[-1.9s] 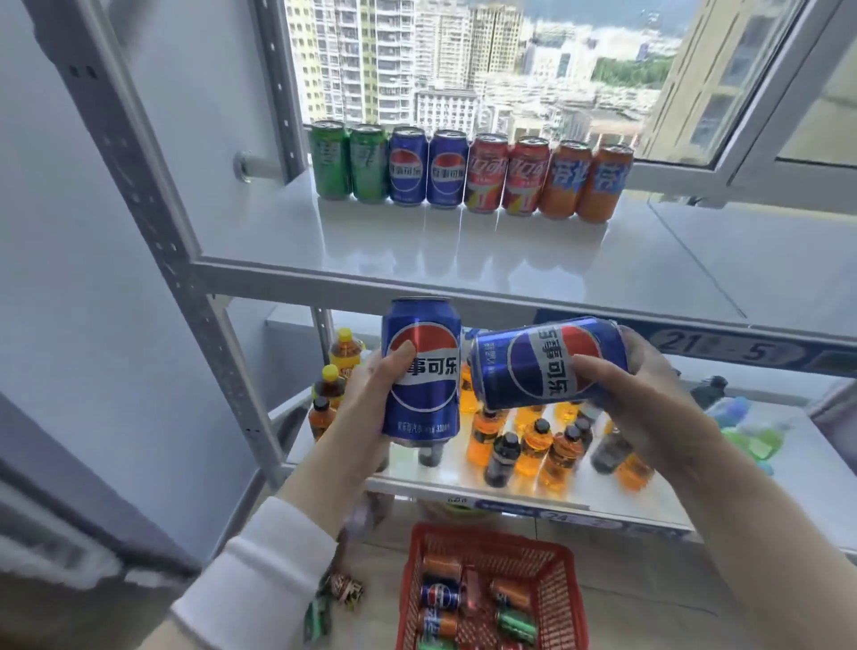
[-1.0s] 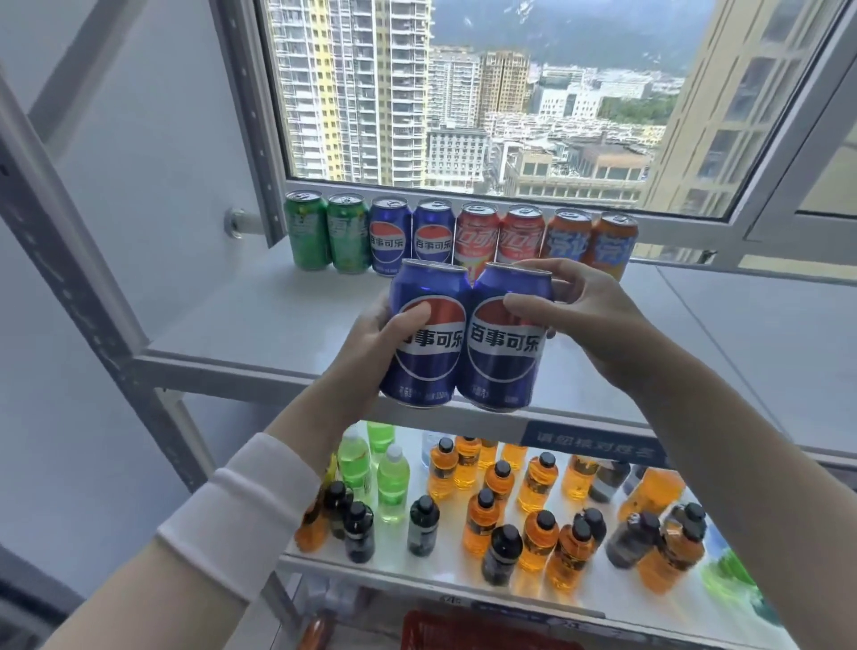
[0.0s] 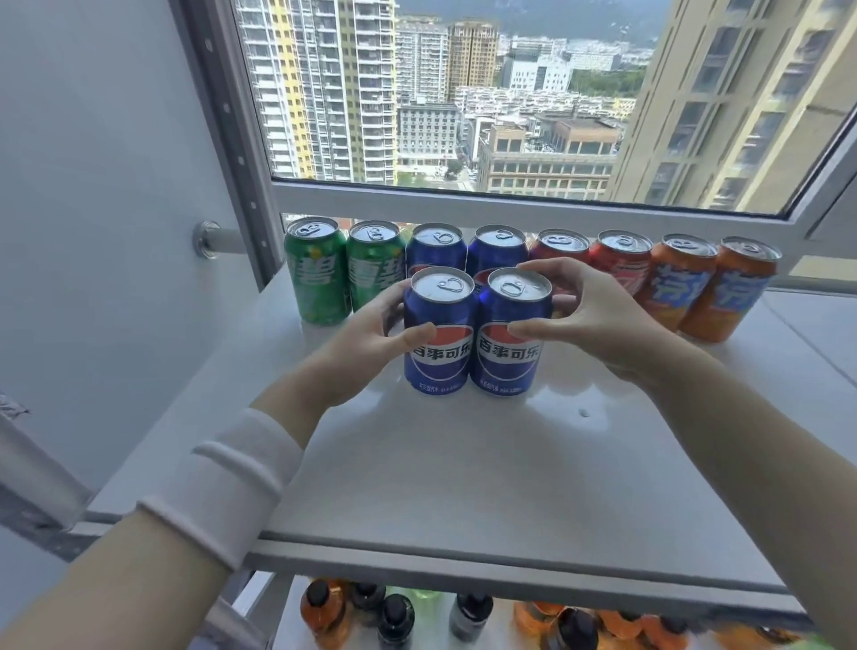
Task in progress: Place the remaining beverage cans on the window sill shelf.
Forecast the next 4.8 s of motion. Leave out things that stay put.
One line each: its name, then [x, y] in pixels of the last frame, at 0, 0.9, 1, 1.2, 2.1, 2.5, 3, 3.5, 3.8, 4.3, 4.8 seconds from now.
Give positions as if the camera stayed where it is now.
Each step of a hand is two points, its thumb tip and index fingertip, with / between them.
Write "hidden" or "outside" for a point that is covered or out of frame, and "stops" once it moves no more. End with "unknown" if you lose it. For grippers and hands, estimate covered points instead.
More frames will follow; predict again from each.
blue Pepsi can: [439, 331] [437, 319] [437, 318] [438, 316] [437, 312] [437, 313] [438, 315] [438, 315] [438, 315] hidden hidden
blue Pepsi can: [510, 331] [505, 320] [505, 319] [506, 318] [504, 313] [504, 314] [505, 318] [505, 318] [505, 318] hidden hidden
left hand: [451, 325]/[437, 281] [455, 311]/[436, 247] [455, 311]/[438, 247] [455, 307]/[439, 246] [453, 303]/[438, 244] [455, 304]/[437, 242] [437, 313]/[400, 255] outside/[568, 634] outside outside outside
right hand: [504, 331]/[511, 272] [496, 304]/[509, 254] [498, 303]/[510, 254] [500, 302]/[513, 254] [496, 295]/[511, 246] [495, 296]/[514, 244] [529, 308]/[575, 253] outside outside outside outside

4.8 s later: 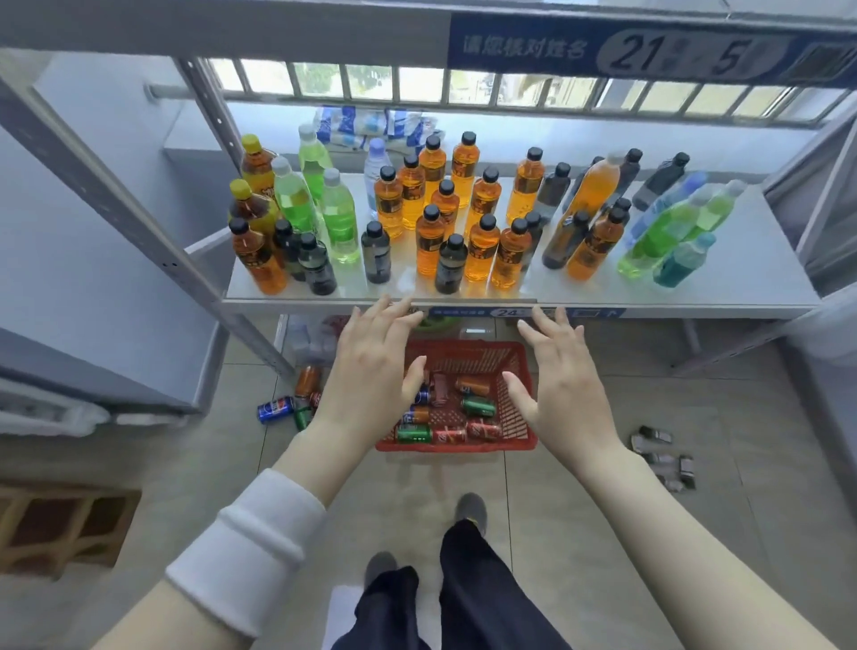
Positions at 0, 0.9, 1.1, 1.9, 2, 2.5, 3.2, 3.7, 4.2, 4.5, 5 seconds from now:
green Sprite can: [412, 433] [412, 433] [412, 433] [422, 432] [423, 433] [419, 433] [421, 435] [420, 428] [436, 406] [442, 404] [451, 401]
green Sprite can: [478, 406] [478, 406] [478, 406] [469, 405] [468, 404] [464, 401] [463, 396] [463, 402] [461, 402] [470, 400] [486, 394]
left hand: [416, 361]/[411, 317] [423, 420]/[423, 410] [420, 430]/[419, 419] [418, 433]/[424, 418] [419, 431]/[429, 417] [421, 435]/[428, 419] [421, 438]/[430, 420] [422, 437]/[429, 420] [430, 398]/[430, 390] [431, 384]/[439, 389] [456, 378]/[448, 386]
right hand: [507, 376]/[523, 326] [488, 408]/[497, 388] [479, 411]/[488, 394] [469, 415]/[472, 394] [467, 414]/[470, 393] [460, 401]/[467, 391] [460, 394]/[466, 391] [459, 398]/[466, 396] [458, 395]/[461, 397] [466, 389]/[462, 394] [480, 381]/[474, 386]

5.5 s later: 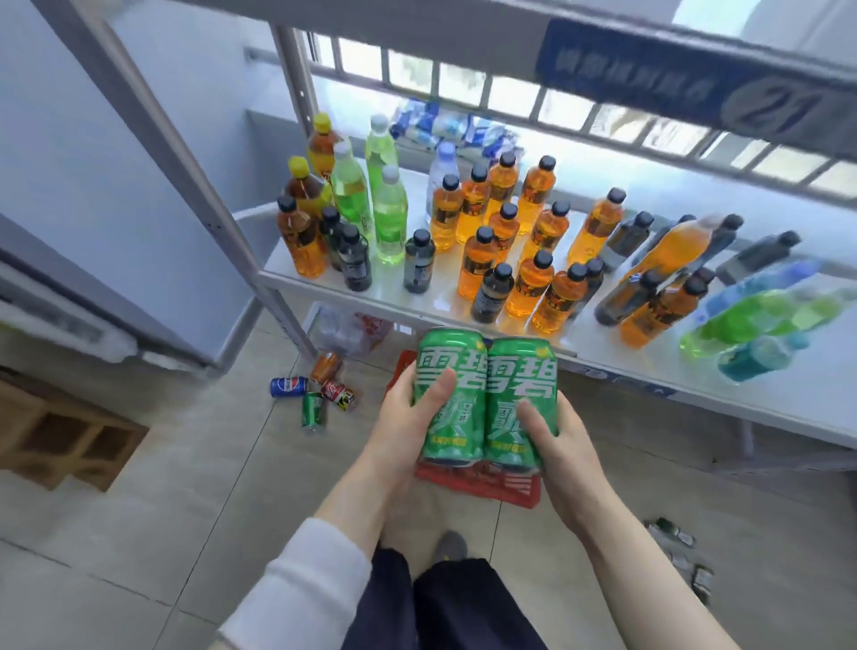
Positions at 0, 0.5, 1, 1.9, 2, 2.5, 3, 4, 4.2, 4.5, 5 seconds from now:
green Sprite can: [451, 397] [325, 187] outside outside outside outside outside outside outside outside outside
green Sprite can: [520, 403] [442, 211] outside outside outside outside outside outside outside outside outside
left hand: [469, 376]/[455, 365] [299, 107]/[336, 120] outside outside outside outside outside outside outside outside outside
right hand: [510, 400]/[507, 377] [378, 196]/[444, 169] outside outside outside outside outside outside outside outside outside

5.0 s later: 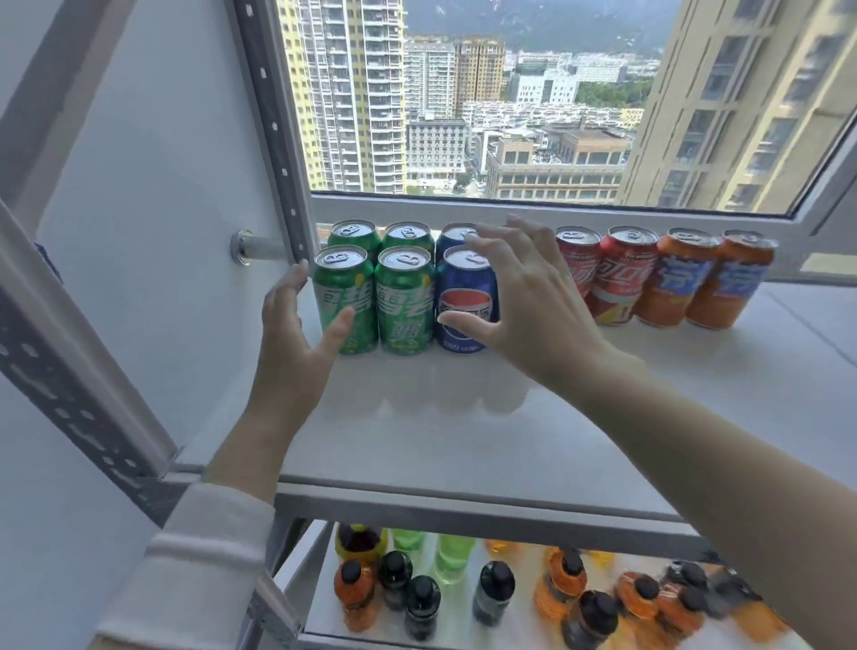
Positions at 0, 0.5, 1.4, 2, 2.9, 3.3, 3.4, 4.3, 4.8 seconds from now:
left hand: [347, 308]/[305, 261] [646, 487]/[604, 391] outside outside outside outside outside outside outside
right hand: [439, 311]/[470, 231] [766, 563]/[788, 435] outside outside outside outside outside outside outside

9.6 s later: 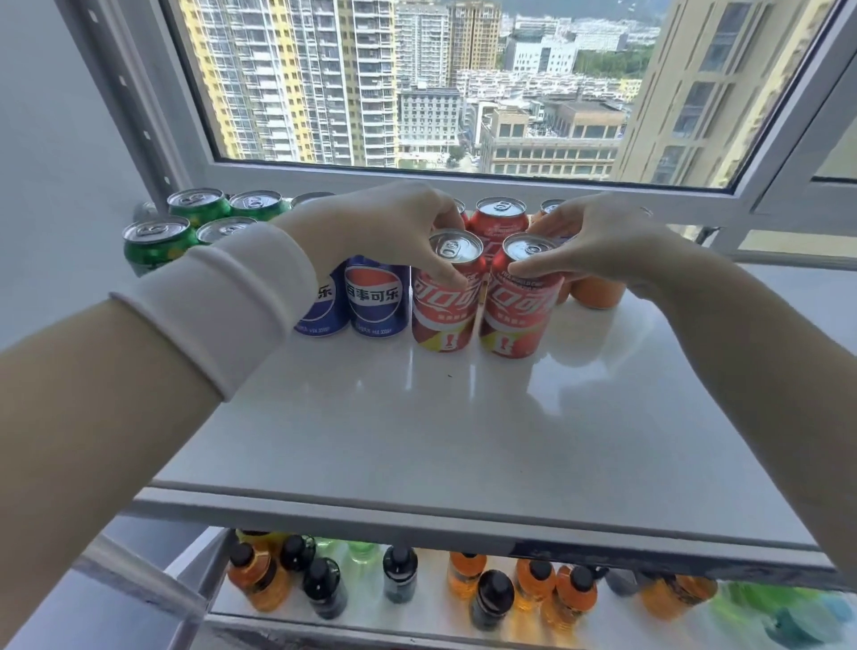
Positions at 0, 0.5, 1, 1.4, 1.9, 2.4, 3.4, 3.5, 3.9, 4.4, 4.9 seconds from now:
red Coca-Cola can: [520, 296] [506, 286] [504, 286] [503, 287] [503, 284] [503, 284] hidden hidden hidden hidden hidden
left hand: [471, 280]/[464, 230] [459, 270]/[454, 219] [460, 267]/[455, 220] [462, 273]/[454, 211] [454, 236]/[447, 193] [549, 638]/[519, 531] outside outside outside outside outside
right hand: [507, 273]/[522, 241] [488, 257]/[509, 222] [488, 253]/[515, 224] [487, 251]/[521, 213] [509, 288]/[550, 242] outside/[683, 576] outside outside outside outside outside

